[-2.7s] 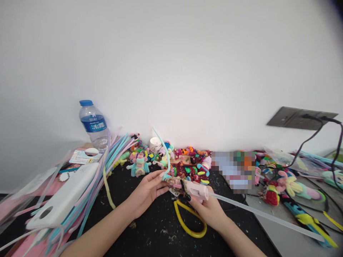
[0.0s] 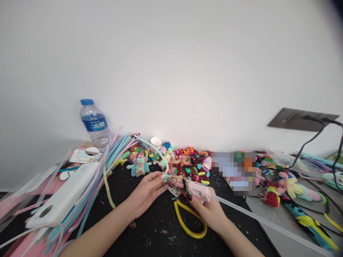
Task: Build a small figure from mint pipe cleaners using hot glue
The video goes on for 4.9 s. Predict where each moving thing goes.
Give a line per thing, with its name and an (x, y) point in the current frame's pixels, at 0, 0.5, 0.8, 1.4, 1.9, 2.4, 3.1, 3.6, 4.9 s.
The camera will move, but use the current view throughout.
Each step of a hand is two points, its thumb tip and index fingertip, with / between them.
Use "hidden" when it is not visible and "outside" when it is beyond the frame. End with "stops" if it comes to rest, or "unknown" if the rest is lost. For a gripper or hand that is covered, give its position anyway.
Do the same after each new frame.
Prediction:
mint pipe cleaner with coiled end: (164, 159) (162, 159) (160, 161) (160, 160) (161, 162) (160, 160) (168, 163) (197, 192) (179, 217)
pink hot glue gun: (196, 189) (195, 191) (197, 187) (195, 190) (198, 187) (203, 181) (196, 170) (200, 172) (200, 172)
left hand: (164, 176)/(166, 174) (165, 175)/(166, 174) (164, 176)/(164, 173) (164, 175)/(163, 173) (165, 177)/(164, 176) (165, 177)/(164, 174) (173, 189)/(170, 184) (178, 197)/(175, 193) (174, 185)/(171, 187)
right hand: (191, 195)/(187, 188) (189, 196)/(185, 193) (191, 194)/(187, 186) (190, 195)/(186, 187) (191, 193)/(187, 185) (198, 187)/(193, 179) (200, 183)/(200, 166) (191, 192)/(191, 197) (172, 204)/(166, 204)

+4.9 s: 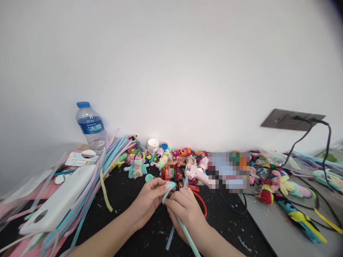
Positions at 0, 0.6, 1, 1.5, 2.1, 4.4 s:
mint pipe cleaner with coiled end: (176, 216) (184, 194) (191, 191) (189, 190) (187, 191) (179, 210)
left hand: (171, 185)/(168, 187) (171, 186)/(169, 184) (175, 201)/(177, 190) (175, 203)/(177, 193) (174, 200)/(177, 194) (173, 187)/(173, 183)
right hand: (169, 204)/(163, 205) (188, 190)/(186, 196) (189, 190)/(185, 195) (187, 192)/(186, 200) (185, 194)/(184, 201) (173, 201)/(166, 202)

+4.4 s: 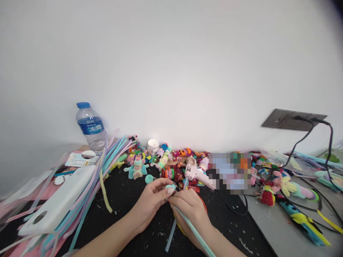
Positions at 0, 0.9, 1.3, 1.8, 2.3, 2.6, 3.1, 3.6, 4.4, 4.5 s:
mint pipe cleaner with coiled end: (178, 211) (189, 191) (188, 189) (190, 194) (188, 195) (190, 191) (173, 171) (167, 165) stops
pink hot glue gun: (195, 172) (195, 172) (195, 172) (195, 172) (195, 172) (195, 172) (194, 172) (197, 171) (194, 189) (194, 189)
left hand: (173, 188)/(173, 184) (176, 199)/(177, 192) (176, 213)/(176, 201) (175, 197)/(173, 192) (173, 192)/(172, 189) (174, 195)/(172, 193) (168, 185)/(166, 181) (160, 177)/(159, 171) (162, 178)/(162, 175) (162, 178)/(162, 175)
right hand: (172, 202)/(166, 203) (187, 195)/(179, 194) (186, 197)/(176, 199) (187, 200)/(181, 203) (184, 201)/(178, 206) (186, 196)/(182, 201) (198, 182)/(196, 172) (200, 178)/(201, 166) (186, 193)/(185, 193) (187, 194)/(185, 194)

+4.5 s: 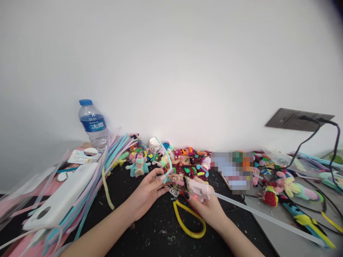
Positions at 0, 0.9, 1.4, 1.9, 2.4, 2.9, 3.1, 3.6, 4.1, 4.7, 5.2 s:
right hand: (189, 193)/(187, 193) (187, 196)/(193, 203) (189, 194)/(190, 196) (189, 193)/(190, 196) (186, 196)/(193, 204) (188, 194)/(192, 200) (189, 194)/(190, 196) (190, 193)/(191, 196) (187, 196)/(194, 203) (189, 192)/(189, 194) (188, 197)/(193, 204)

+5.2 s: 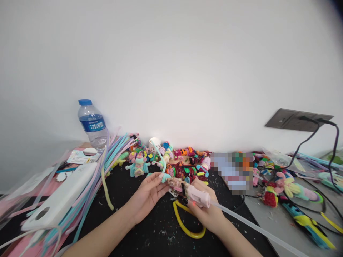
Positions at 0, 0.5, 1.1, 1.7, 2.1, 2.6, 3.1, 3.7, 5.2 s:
mint pipe cleaner with coiled end: (164, 163) (164, 164) (181, 179) (198, 205) (188, 211) (185, 219) (189, 192) (190, 192) (192, 195)
pink hot glue gun: (196, 194) (199, 185) (198, 172) stops
left hand: (164, 176)/(164, 174) (163, 175)/(159, 177) (178, 199)/(177, 203) (174, 187)/(168, 191) (170, 183)/(165, 187) (174, 185)/(167, 189) (173, 187)/(168, 186) (176, 194)/(176, 189) (176, 196)/(174, 196)
right hand: (188, 197)/(193, 204) (195, 186)/(193, 185) (191, 191)/(189, 176) (187, 196)/(188, 206) (181, 201)/(178, 206) (174, 200)/(172, 206) (185, 193)/(182, 197) (186, 192)/(183, 197) (186, 196)/(185, 204)

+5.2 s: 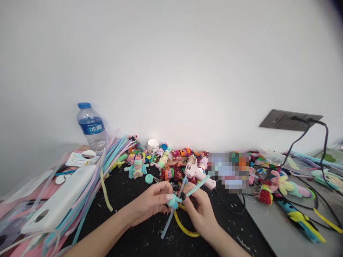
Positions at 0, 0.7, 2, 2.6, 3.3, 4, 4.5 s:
mint pipe cleaner with coiled end: (189, 193) (192, 201) (169, 166) (167, 161) (169, 161) (166, 161) (166, 162)
pink hot glue gun: (195, 172) (195, 172) (194, 171) (197, 184) (195, 184) (193, 187) (194, 187)
left hand: (173, 195)/(172, 196) (173, 192)/(170, 188) (164, 178)/(161, 178) (161, 174)/(159, 175) (162, 176)/(160, 177) (160, 174)/(158, 174) (161, 175)/(159, 174)
right hand: (184, 195)/(182, 203) (183, 201)/(181, 206) (199, 180)/(200, 166) (190, 190)/(185, 185) (189, 192)/(182, 182) (187, 193)/(180, 189) (188, 193)/(183, 192)

